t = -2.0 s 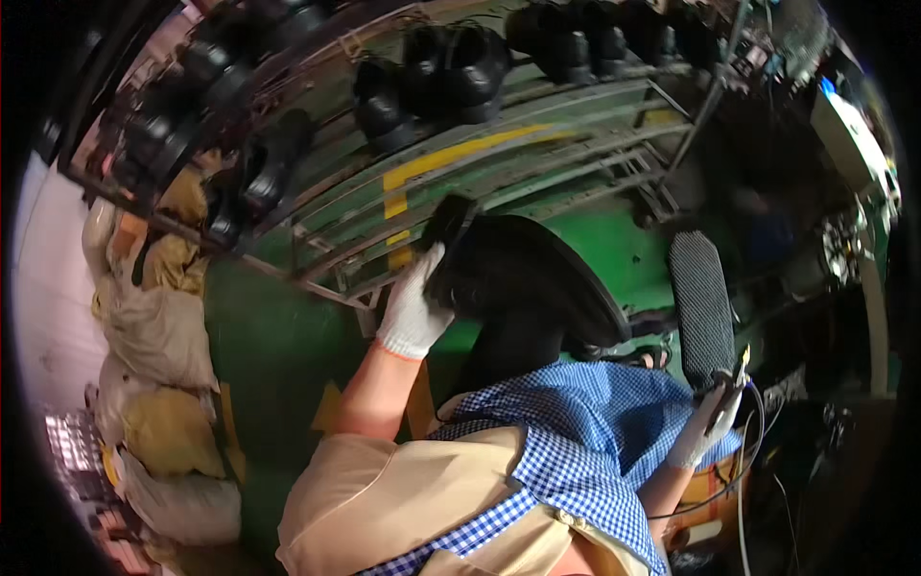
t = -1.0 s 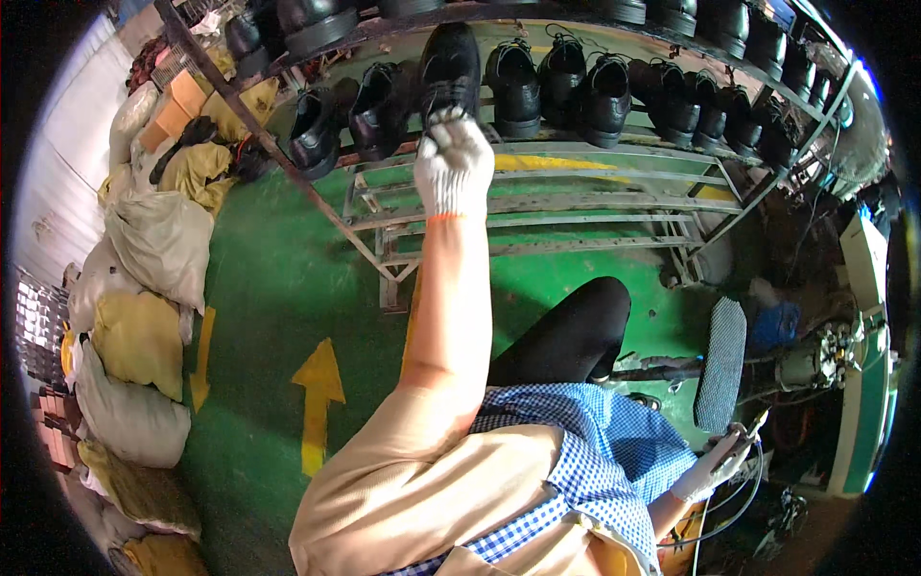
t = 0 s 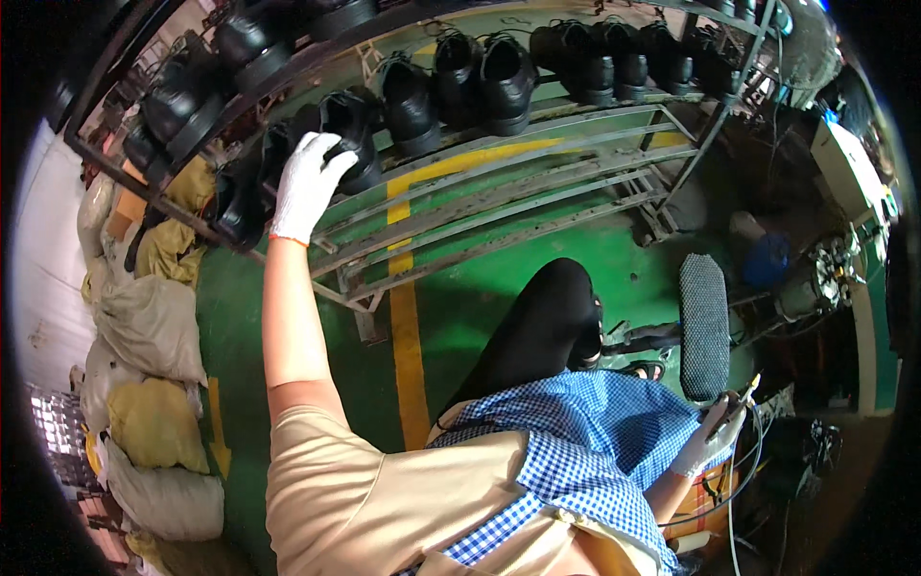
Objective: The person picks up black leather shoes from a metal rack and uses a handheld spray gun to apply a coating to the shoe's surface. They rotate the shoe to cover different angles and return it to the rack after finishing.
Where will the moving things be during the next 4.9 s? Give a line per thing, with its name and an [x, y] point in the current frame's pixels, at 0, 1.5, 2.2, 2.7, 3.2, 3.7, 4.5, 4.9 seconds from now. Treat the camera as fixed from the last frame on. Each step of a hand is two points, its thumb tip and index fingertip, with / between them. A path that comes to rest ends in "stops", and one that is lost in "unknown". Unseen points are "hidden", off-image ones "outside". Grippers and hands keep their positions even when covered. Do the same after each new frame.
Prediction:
black leather shoe: [409, 105] [412, 97] [708, 305] [701, 303] [693, 302] [691, 298] [720, 339] [734, 377]
metal spray gun with hose: [738, 405] [731, 400] [687, 390] [664, 360] [700, 404] [681, 408] [673, 449] [712, 438]
textured swivel shoe platform: [704, 325] [704, 325] [704, 325] [704, 325] [704, 325] [699, 340] [720, 361] [711, 346]
left hand: [349, 157]/[337, 145] [419, 125]/[402, 95] [650, 374]/[665, 356] [625, 348]/[654, 346] [617, 342]/[645, 343] [615, 344]/[643, 343] [682, 381]/[709, 385] [741, 378]/[752, 367]
right hand: [725, 403]/[730, 393] [722, 390]/[735, 379] [671, 387]/[684, 382] [656, 362]/[660, 363] [690, 402]/[688, 395] [671, 404]/[671, 403] [663, 443]/[668, 444] [706, 428]/[707, 426]

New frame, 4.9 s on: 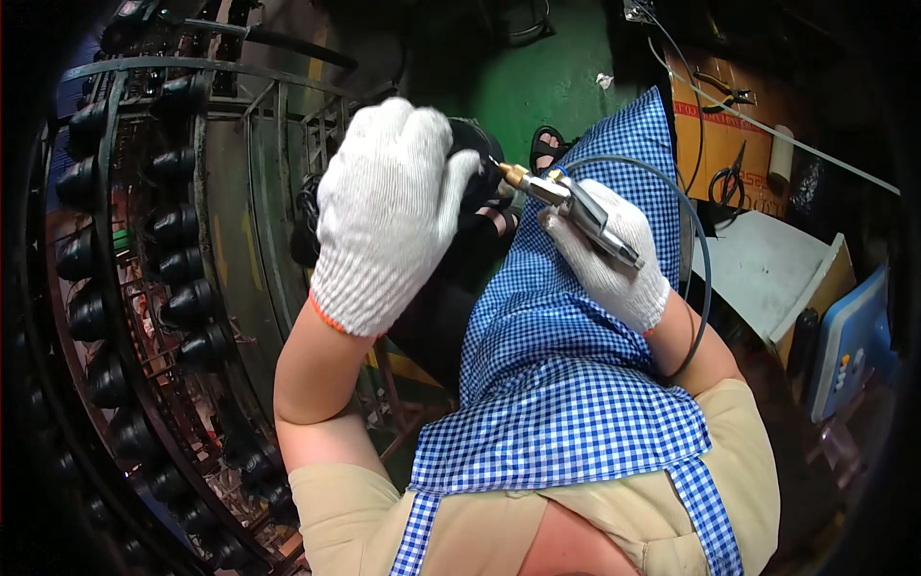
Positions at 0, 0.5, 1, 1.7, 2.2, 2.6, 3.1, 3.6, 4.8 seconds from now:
black leather shoe: [463, 161] [376, 199] [383, 209] [382, 192] [456, 137] [376, 184] [371, 195] [363, 200] [353, 209]
metal spray gun with hose: [573, 206] [474, 143] [502, 230] [594, 277] [576, 173] [492, 152] [478, 216] [550, 197] [490, 259]
textured swivel shoe platform: [431, 173] [424, 167] [418, 153] [383, 146] [411, 183] [429, 207] [428, 176] [424, 188] [422, 175]
left hand: [459, 158]/[432, 148] [357, 78]/[326, 92] [384, 318]/[366, 300] [454, 276]/[479, 217] [472, 140]/[441, 98] [397, 69]/[341, 70] [361, 79]/[302, 88] [284, 176]/[260, 167] [406, 306]/[399, 300]
right hand: [543, 222]/[547, 211] [448, 168]/[457, 163] [484, 252]/[485, 236] [571, 298]/[583, 286] [553, 187]/[556, 180] [466, 173]/[477, 167] [459, 237]/[463, 222] [529, 220]/[527, 207] [475, 284]/[473, 272]

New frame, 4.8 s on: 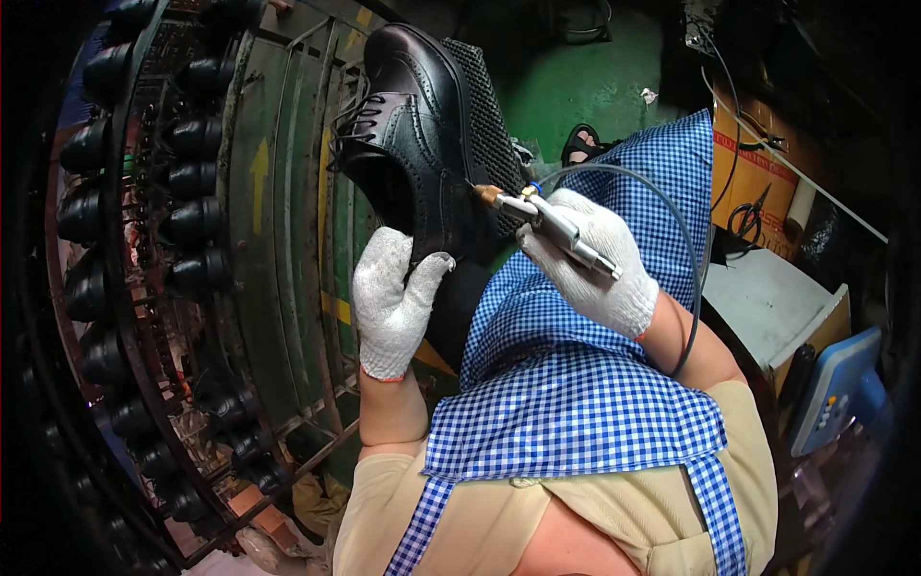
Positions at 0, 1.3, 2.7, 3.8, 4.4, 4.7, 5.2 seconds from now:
black leather shoe: [410, 144] [199, 342] stops
black leather shoe: hidden [186, 299] [435, 132] [420, 141] [471, 129] [545, 140] [478, 118]
metal spray gun with hose: [547, 223] [570, 125] [524, 171] [554, 225] [615, 253] [631, 219] [595, 113]
textured swivel shoe platform: [486, 130] [484, 133] [484, 133] [479, 141] [499, 125] [538, 111] [525, 111]
left hand: [446, 255]/[440, 247] [207, 334]/[193, 338] [448, 269]/[443, 252] [410, 287]/[422, 271] [492, 234]/[534, 202] [536, 153]/[573, 114] [510, 22]/outside
right hand: [526, 244]/[526, 233] [551, 144]/[561, 131] [520, 187]/[528, 173] [531, 246]/[537, 234] [588, 269]/[600, 261] [601, 227]/[614, 221] [566, 119]/[573, 112]

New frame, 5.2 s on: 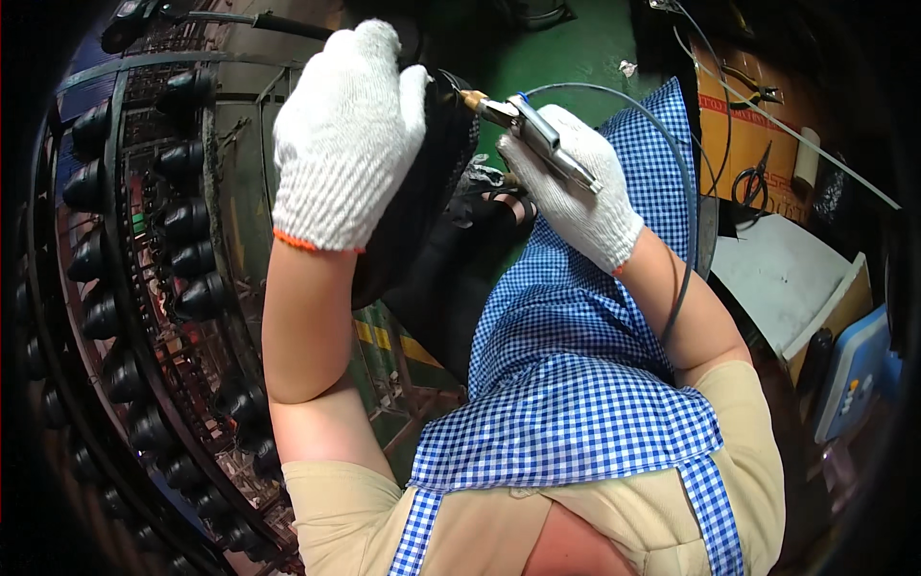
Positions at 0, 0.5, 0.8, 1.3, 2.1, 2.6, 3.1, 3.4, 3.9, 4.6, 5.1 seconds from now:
black leather shoe: [420, 166] [385, 190] [380, 193] [397, 213] [467, 130] [378, 196] [377, 201] [367, 203] [253, 362] [222, 359] [222, 359]
black leather shoe: [210, 303] [210, 303] [210, 303] [210, 303] [210, 303] [210, 303] [210, 303] [210, 303] [210, 303] [200, 303] [285, 277]
metal spray gun with hose: [532, 135] [495, 191] [514, 244] [565, 294] [569, 180] [484, 181] [519, 218] [512, 178] [519, 147] [523, 147] [512, 161]
textured swivel shoe platform: [466, 144] [436, 126] [436, 147] [416, 154] [430, 183] [436, 196] [436, 190] [434, 172] stops
left hand: [410, 67]/[381, 46] [319, 84]/[297, 74] [340, 295]/[325, 270] [438, 328]/[440, 305] [473, 114]/[445, 90] [377, 73]/[338, 78] [340, 93]/[319, 98] [400, 318]/[376, 292] [342, 405]/[321, 427] [213, 275]/[192, 284] [340, 346]/[308, 344]
right hand: [499, 151]/[508, 139] [466, 208]/[470, 191] [491, 262]/[493, 245] [544, 313]/[553, 300] [540, 195]/[546, 178] [455, 199]/[465, 185] [493, 233]/[496, 215] [497, 200]/[494, 177] [501, 163]/[501, 136] [508, 164]/[508, 143] [495, 189]/[496, 161]

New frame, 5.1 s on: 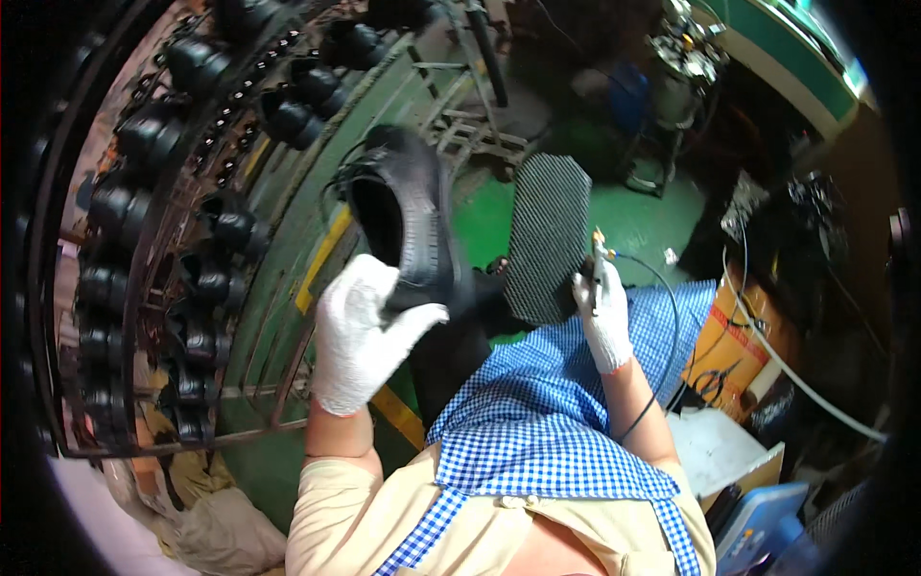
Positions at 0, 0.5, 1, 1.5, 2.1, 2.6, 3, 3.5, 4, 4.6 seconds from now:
black leather shoe: [403, 216] [567, 235] [556, 240] [585, 258] [657, 268] [606, 238] [591, 227] [528, 227] [560, 238] [616, 236]
metal spray gun with hose: [597, 271] [606, 322] [583, 315] [592, 370] [642, 340] [645, 266] [612, 267] [583, 322] [627, 374] [653, 302]
textured swivel shoe platform: [548, 238] [548, 238] [555, 221] [563, 237] [576, 241] [586, 244] [582, 236] [561, 220] [557, 195] [558, 215]
left hand: [430, 307]/[411, 284] [492, 346]/[498, 318] [473, 346]/[489, 332] [496, 347]/[529, 334] [611, 277]/[626, 261] [632, 179]/[609, 161] [599, 156]/[581, 141] [452, 315]/[467, 284] [534, 321]/[592, 302] [609, 245]/[624, 204]
right hand: [573, 281]/[586, 263] [587, 327]/[589, 320] [564, 319]/[567, 308] [573, 377]/[578, 368] [625, 340]/[631, 340] [625, 264]/[632, 258] [592, 265]/[599, 255] [565, 326]/[575, 320] [607, 383]/[617, 370] [634, 302]/[642, 293]

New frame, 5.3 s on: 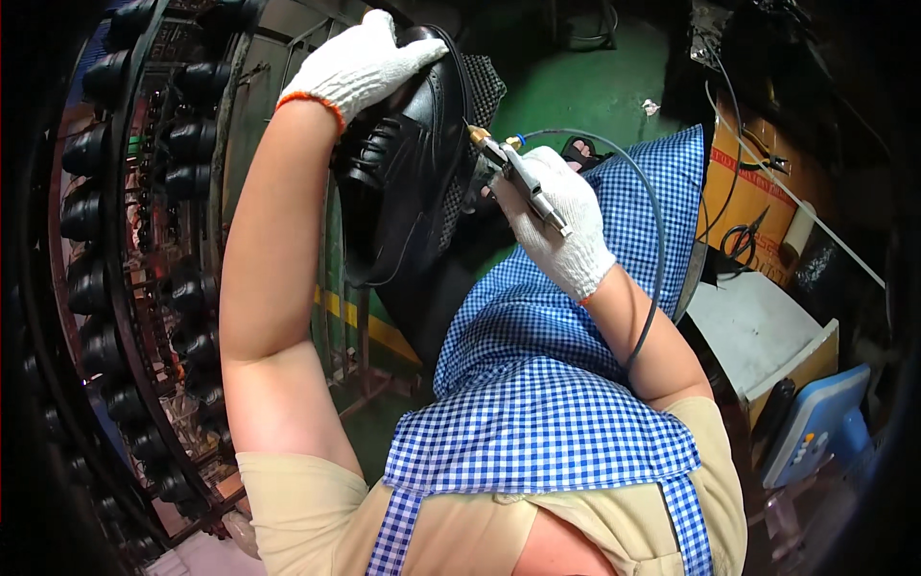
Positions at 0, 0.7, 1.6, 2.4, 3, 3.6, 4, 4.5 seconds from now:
black leather shoe: [403, 156] [400, 160] [166, 248] [165, 247] hidden hidden hidden hidden
black leather shoe: [181, 179] [181, 179] [181, 179] [188, 178] [407, 165] [397, 169] [411, 178] [501, 166]
metal spray gun with hose: [518, 176] [562, 213] [542, 155] [536, 160] [553, 216] [506, 228] [542, 273] [600, 274]
textured swivel shoe platform: [472, 144] [468, 149] [468, 149] [468, 149] [468, 149] [447, 142] [451, 151] [470, 134]
left hand: [435, 47]/[373, 37] [331, 102]/[306, 86] [204, 245]/[199, 255] [200, 168]/[197, 177] [430, 303]/[408, 279] [394, 302]/[386, 298] [410, 309]/[416, 292] [491, 224]/[500, 200]
right hand: [494, 191]/[499, 175] [537, 224]/[541, 205] [523, 184]/[527, 152] [514, 188]/[522, 165] [529, 240]/[529, 214] [481, 247]/[489, 230] [517, 293]/[524, 278] [570, 287]/[583, 278]

